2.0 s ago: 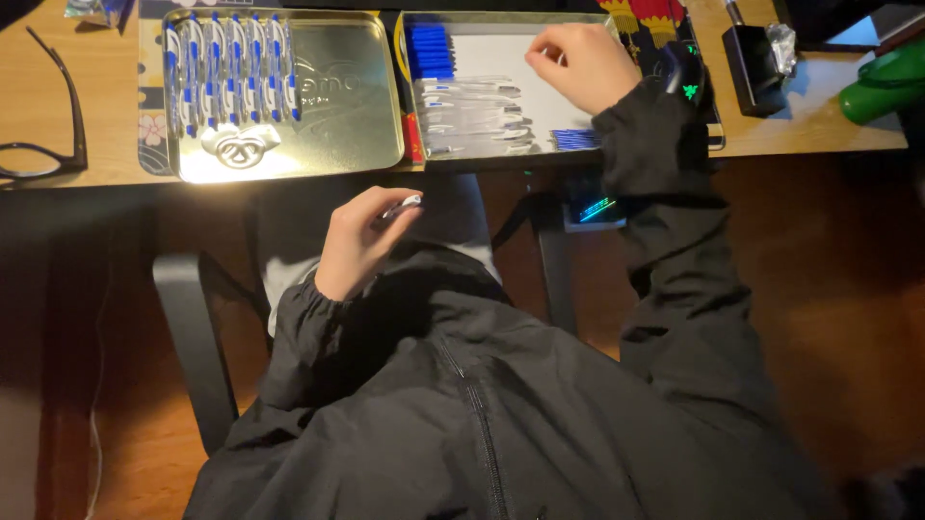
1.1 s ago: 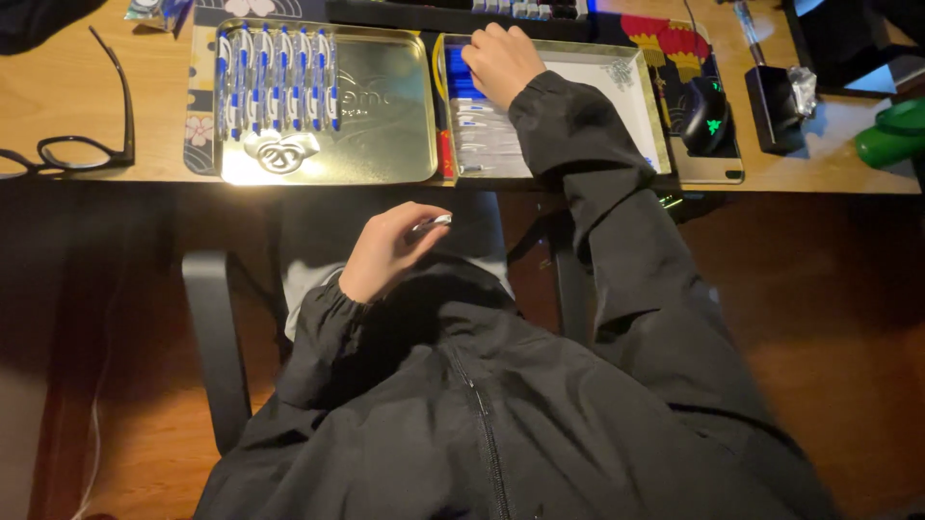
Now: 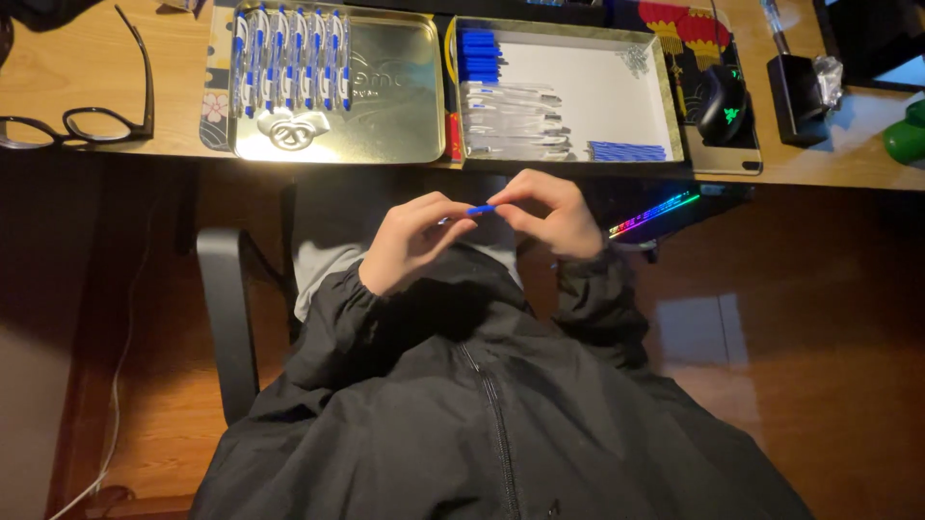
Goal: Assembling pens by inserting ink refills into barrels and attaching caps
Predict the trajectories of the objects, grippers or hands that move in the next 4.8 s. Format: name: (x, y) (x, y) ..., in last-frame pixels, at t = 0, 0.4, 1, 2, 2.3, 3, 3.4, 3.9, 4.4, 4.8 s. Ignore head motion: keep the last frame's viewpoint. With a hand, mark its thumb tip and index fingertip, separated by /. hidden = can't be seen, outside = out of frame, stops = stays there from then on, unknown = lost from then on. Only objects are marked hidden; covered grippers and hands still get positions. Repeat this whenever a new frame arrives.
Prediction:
clear pen barrel with white clip: (445, 220) (442, 215) (444, 217) (451, 216) (450, 212) (469, 211) (449, 202) (457, 218) (487, 220) (437, 166)
blue pen cap: (481, 209) (473, 209) (478, 209) hidden hidden (488, 210) (481, 201) (472, 186) (463, 170) (455, 158)
left hand: (473, 223)/(478, 215) (466, 217)/(474, 205) (470, 214)/(474, 205) (471, 221)/(467, 208) (466, 220)/(459, 194) (467, 218)/(469, 208) (452, 207)/(447, 200) (473, 231)/(462, 226) (489, 231)/(482, 225) (436, 176)/(436, 159)
right hand: (498, 209)/(493, 202) (487, 210)/(484, 204) (488, 212)/(485, 205) (469, 213)/(464, 209) (465, 212)/(457, 206) (472, 245)/(482, 144) (501, 204)/(514, 143) (449, 212)/(444, 183) (461, 213)/(459, 177) (510, 183)/(505, 150)

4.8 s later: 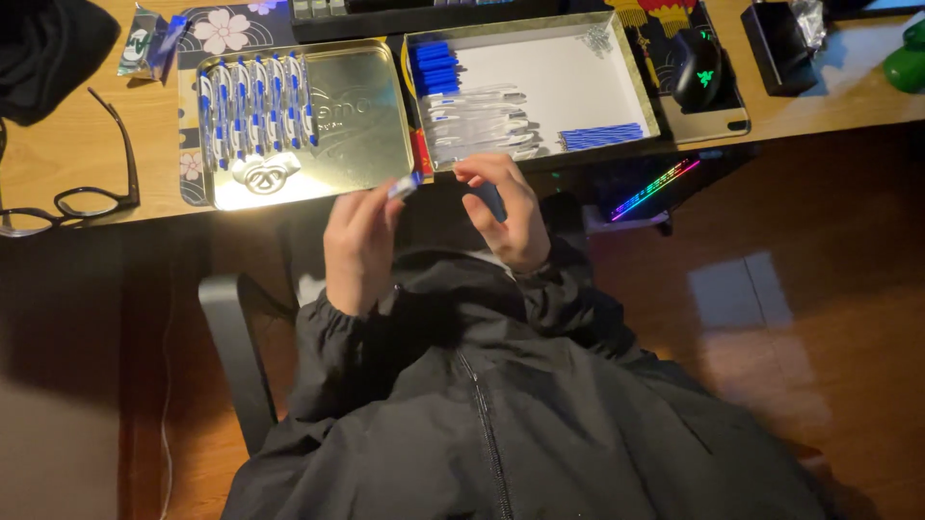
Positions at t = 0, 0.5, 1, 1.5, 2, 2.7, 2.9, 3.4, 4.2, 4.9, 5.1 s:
clear pen barrel with white clip: (390, 194) (383, 153) (323, 92) (310, 89) stops
clear pen barrel with white clip: hidden hidden hidden hidden (469, 90) (471, 90) (473, 90) (480, 89) (444, 225) (411, 213) (412, 209)
left hand: (398, 201)/(396, 184) (379, 165)/(381, 168) (332, 124)/(334, 122) (309, 88)/(302, 91) (386, 117)/(381, 90) (410, 216)/(420, 209) (407, 217)/(418, 210) (416, 222)/(426, 216) (445, 235)/(459, 221) (413, 217)/(427, 205) (413, 217)/(425, 203)
right hand: (465, 198)/(456, 166) (462, 192)/(454, 166) (461, 202)/(446, 187) (461, 202)/(447, 195) (547, 110)/(539, 111) (508, 85)/(511, 88) (507, 85)/(505, 76) (516, 80)/(518, 83) (453, 222)/(451, 215) (593, 60)/(602, 60) (610, 49)/(609, 57)

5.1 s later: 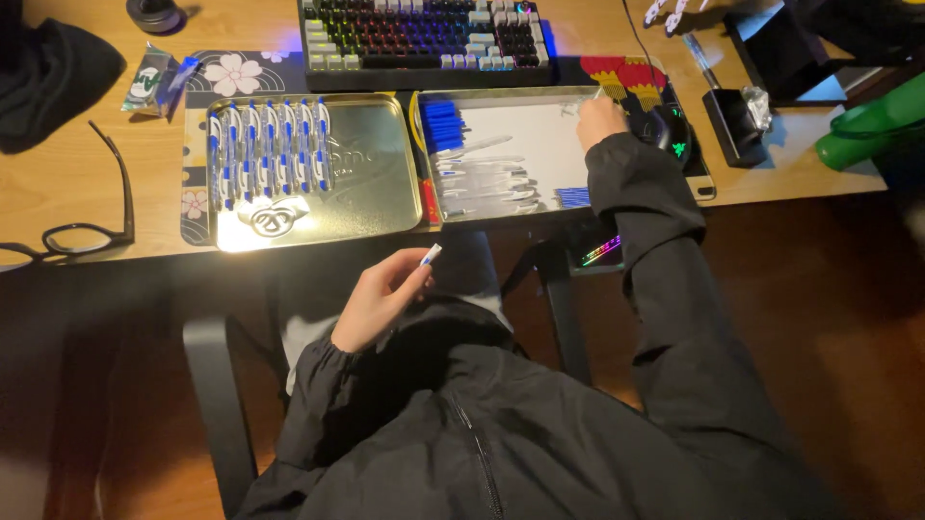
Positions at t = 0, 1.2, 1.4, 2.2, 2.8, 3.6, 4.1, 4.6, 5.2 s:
small metal spring: hidden (515, 155) (450, 251) (439, 263) (437, 260) hidden hidden hidden hidden
blue ink refill: hidden hidden hidden hidden hidden hidden hidden (592, 190) (565, 176)
left hand: (428, 271)/(438, 257) (430, 263)/(433, 259) (449, 278)/(446, 259) (437, 280)/(437, 261) (435, 275)/(433, 258) (435, 266)/(430, 255) stops
right hand: (594, 118)/(593, 125) (523, 159)/(516, 157) (469, 249)/(456, 243) (458, 263)/(451, 259) (456, 263)/(445, 260) (568, 141)/(572, 154) (574, 147)/(572, 151) (586, 189)/(588, 188) (562, 173)/(561, 180)

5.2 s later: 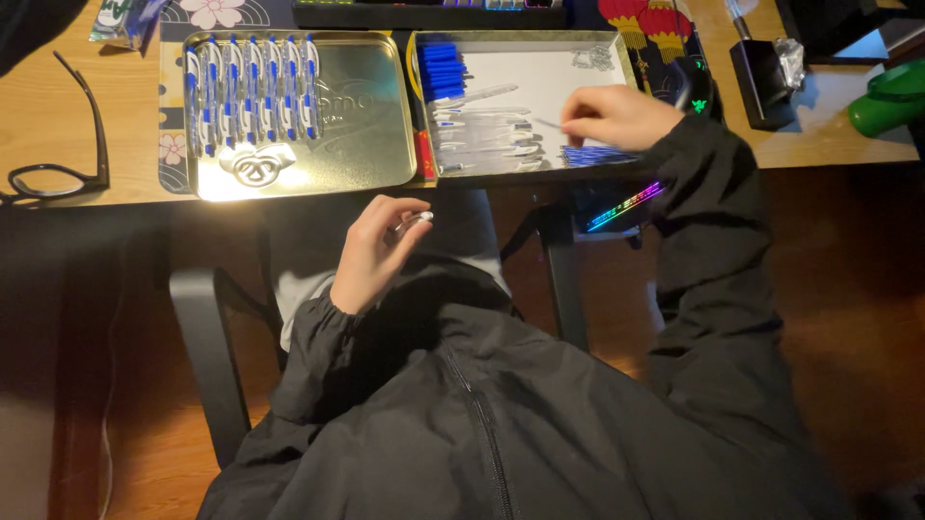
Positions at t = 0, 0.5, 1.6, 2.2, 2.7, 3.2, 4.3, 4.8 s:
clear pen barrel with white clip: (410, 221) (407, 237) (405, 225) (402, 224) (404, 234) (399, 229) (398, 235) (403, 237)
blue ink refill: (569, 130) (447, 218) hidden hidden hidden hidden hidden hidden
blue pen cap: hidden hidden (455, 66) (465, 64) (426, 215) (423, 213) (419, 220) (421, 224)
left hand: (427, 224)/(428, 212) (431, 237)/(438, 218) (425, 226)/(416, 190) (422, 223)/(423, 209) (421, 224)/(426, 216) (417, 223)/(421, 214) (421, 226)/(424, 216) (427, 231)/(429, 216)
right hand: (566, 127)/(565, 135) (466, 213)/(461, 208) (461, 80)/(467, 73) (474, 53)/(474, 53) (429, 208)/(426, 196) (432, 208)/(426, 199) (427, 218)/(426, 202) (426, 224)/(429, 219)

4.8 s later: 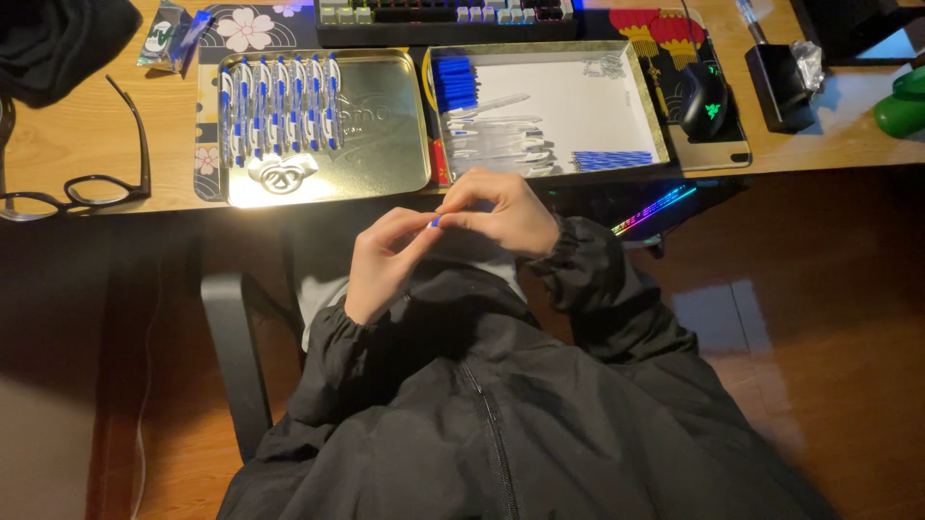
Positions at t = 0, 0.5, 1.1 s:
clear pen barrel with white clip: (418, 235) (451, 214) (447, 224)
blue pen cap: (435, 222) (459, 215) (485, 207)
right hand: (439, 222)/(442, 217) (467, 191)/(466, 195) (481, 228)/(480, 142)

